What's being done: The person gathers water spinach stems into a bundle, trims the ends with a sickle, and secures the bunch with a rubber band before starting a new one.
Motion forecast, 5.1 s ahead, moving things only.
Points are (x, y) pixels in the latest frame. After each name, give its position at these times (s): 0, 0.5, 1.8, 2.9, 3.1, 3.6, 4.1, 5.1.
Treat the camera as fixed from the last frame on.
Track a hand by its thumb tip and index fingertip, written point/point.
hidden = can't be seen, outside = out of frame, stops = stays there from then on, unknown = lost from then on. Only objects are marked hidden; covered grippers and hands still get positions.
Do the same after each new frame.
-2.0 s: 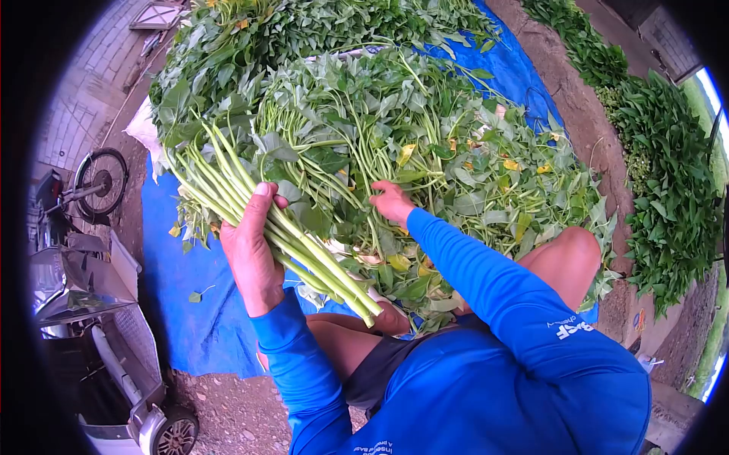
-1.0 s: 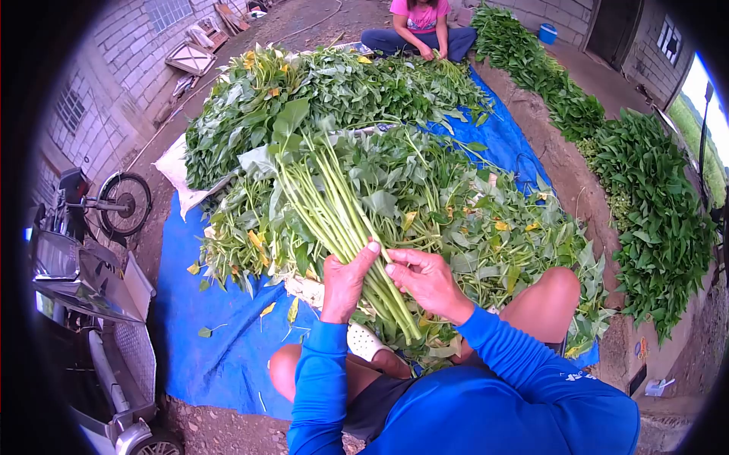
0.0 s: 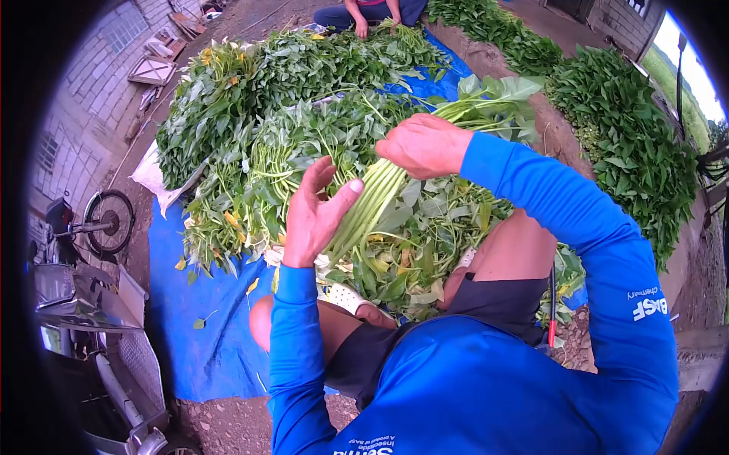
bundle of water spinach stems: (412, 157) (338, 194) (303, 180) (301, 189) (302, 190) (314, 203) (291, 213) (276, 213)
long water spinach stem with side leaf: hidden hidden (411, 146) (399, 110) (374, 85) (334, 191) hidden hidden
left hand: (359, 187)/(323, 161) (359, 212)/(357, 218) (333, 209)/(331, 218) (334, 219)/(330, 223) (337, 222)/(334, 225) (346, 214)/(348, 220) (323, 233)/(321, 234) (311, 221)/(311, 228)
right hand: (409, 159)/(402, 153) (384, 128)/(379, 100) (395, 169)/(399, 167) (432, 131)/(428, 132) (407, 124)/(406, 120) (360, 220)/(361, 215) (379, 210)/(377, 211) (378, 119)/(370, 122)

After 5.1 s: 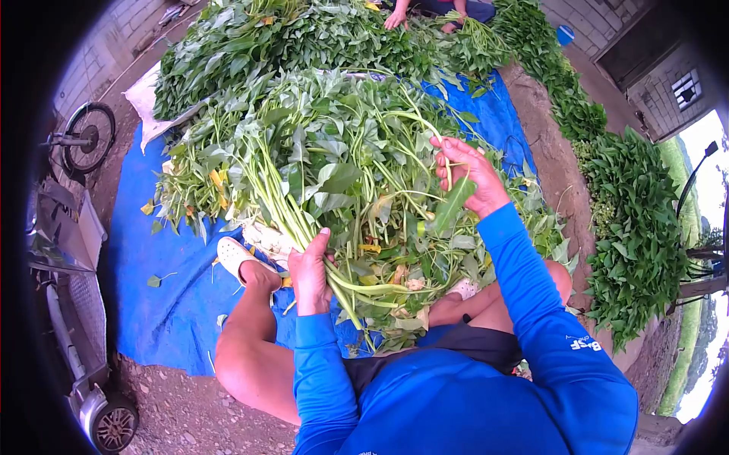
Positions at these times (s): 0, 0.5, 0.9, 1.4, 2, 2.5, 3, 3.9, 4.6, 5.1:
bundle of water spinach stems: (282, 205) (298, 209) (305, 212) (296, 214) (308, 210) (255, 220) (232, 226) (177, 254) stops
water spinach stem with drooping leaf: (435, 134) (344, 146) (337, 240) (346, 252) hidden hidden hidden hidden hidden hidden
loose clump of water spinach: hidden hidden hidden hidden hidden hidden (299, 150) (299, 150) (299, 150) (293, 135)
left hand: (324, 228)/(320, 235) (340, 233)/(340, 239) (346, 236)/(345, 244) (337, 233)/(340, 239) (347, 235)/(348, 241) (294, 228)/(292, 233) (270, 235)/(268, 240) (223, 262)/(221, 262) stops
right hand: (444, 140)/(432, 137) (361, 150)/(348, 149) (350, 257)/(352, 262) (394, 278)/(394, 285) (368, 297)/(363, 285) (433, 215)/(431, 205) (351, 221)/(358, 211) (289, 181)/(315, 139) (278, 178)/(307, 132) (302, 188)/(321, 137)

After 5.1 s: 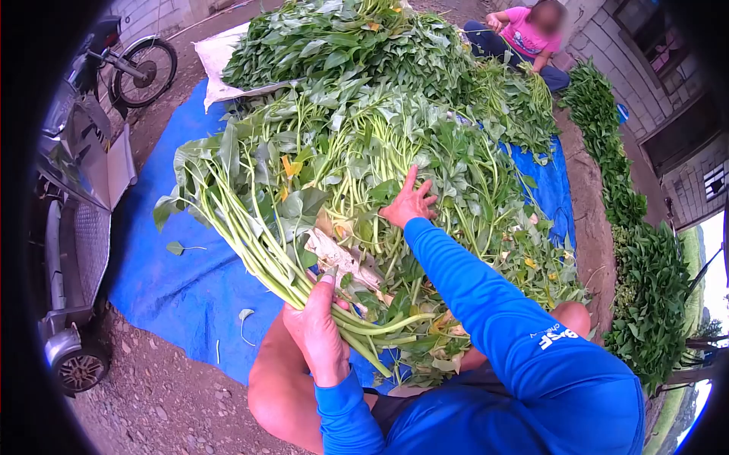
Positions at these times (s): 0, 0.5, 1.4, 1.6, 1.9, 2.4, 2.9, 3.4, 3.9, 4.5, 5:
bundle of water spinach stems: (264, 248) (268, 249) (325, 238) (326, 238) (351, 238) (394, 249) (389, 243) (325, 246) (302, 230) (303, 238) (298, 233)
loose clump of water spinach: (396, 157) (423, 151) (423, 165) stops
long thick curved water spinach stem: hidden hidden (431, 204) (473, 182) (500, 224) (450, 266) (422, 298) hidden hidden hidden hidden
left hand: (326, 279)/(319, 275) (330, 281)/(323, 277) (372, 279)/(365, 270) (376, 278)/(369, 266) (394, 278)/(388, 275) (430, 283)/(427, 283) (416, 273)/(414, 273) (376, 263)/(365, 254) (359, 263)/(348, 254) (367, 278)/(357, 264) (357, 273)/(349, 267)
right hand: (388, 212)/(421, 169) (456, 197)/(473, 145) (441, 213)/(441, 206) (483, 182)/(477, 191) (514, 238)/(502, 243) (460, 277)/(449, 283) (436, 306)/(428, 311) (519, 272)/(519, 266) (361, 135)/(356, 142) (366, 144)/(362, 143) (367, 131)/(365, 132)

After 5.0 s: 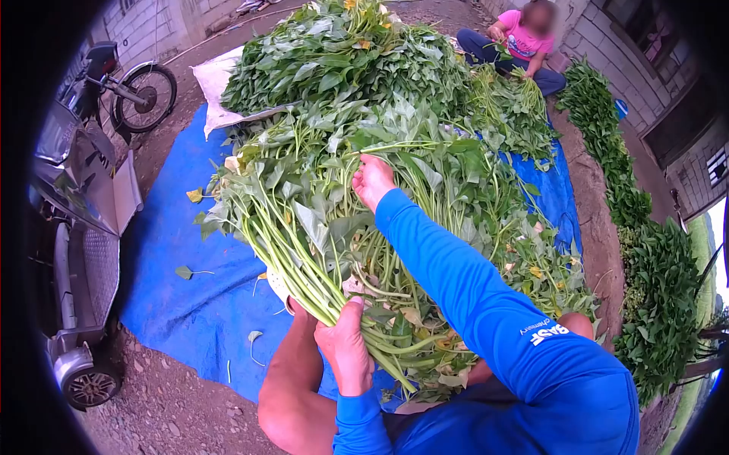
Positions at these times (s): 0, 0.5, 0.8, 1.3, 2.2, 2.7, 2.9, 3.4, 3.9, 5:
bundle of water spinach stems: (296, 264) (288, 277) (290, 269) (290, 274) (293, 268) (424, 270) (425, 266) (413, 273) (408, 268) (395, 266)
slender arched water spinach stem: (401, 144) (401, 144) (401, 144) (403, 148) (418, 108) (551, 173) (474, 196) (425, 262) hidden hidden
left hand: (354, 300)/(347, 294) (353, 312)/(345, 301) (348, 302)/(343, 293) (354, 312)/(343, 300) (350, 310)/(343, 297) (451, 306)/(446, 298) (451, 308)/(447, 303) (433, 302)/(440, 303) (430, 297)/(424, 303) (424, 289)/(419, 300)
right hand: (362, 154)/(360, 156) (364, 166)/(358, 168) (358, 154)/(354, 160) (361, 157)/(357, 159) (418, 158)/(408, 162) (558, 250)/(555, 247) (490, 269)/(489, 267) (443, 311)/(457, 279) (487, 310)/(479, 307) (483, 342)/(472, 333)

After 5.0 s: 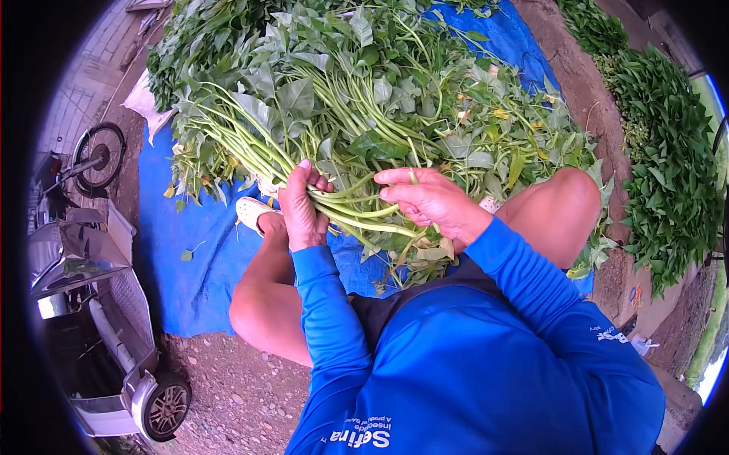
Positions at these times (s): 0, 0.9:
short broken stem piece: (412, 177) (495, 96)
right hand: (382, 194)/(378, 189) (486, 108)/(487, 108)

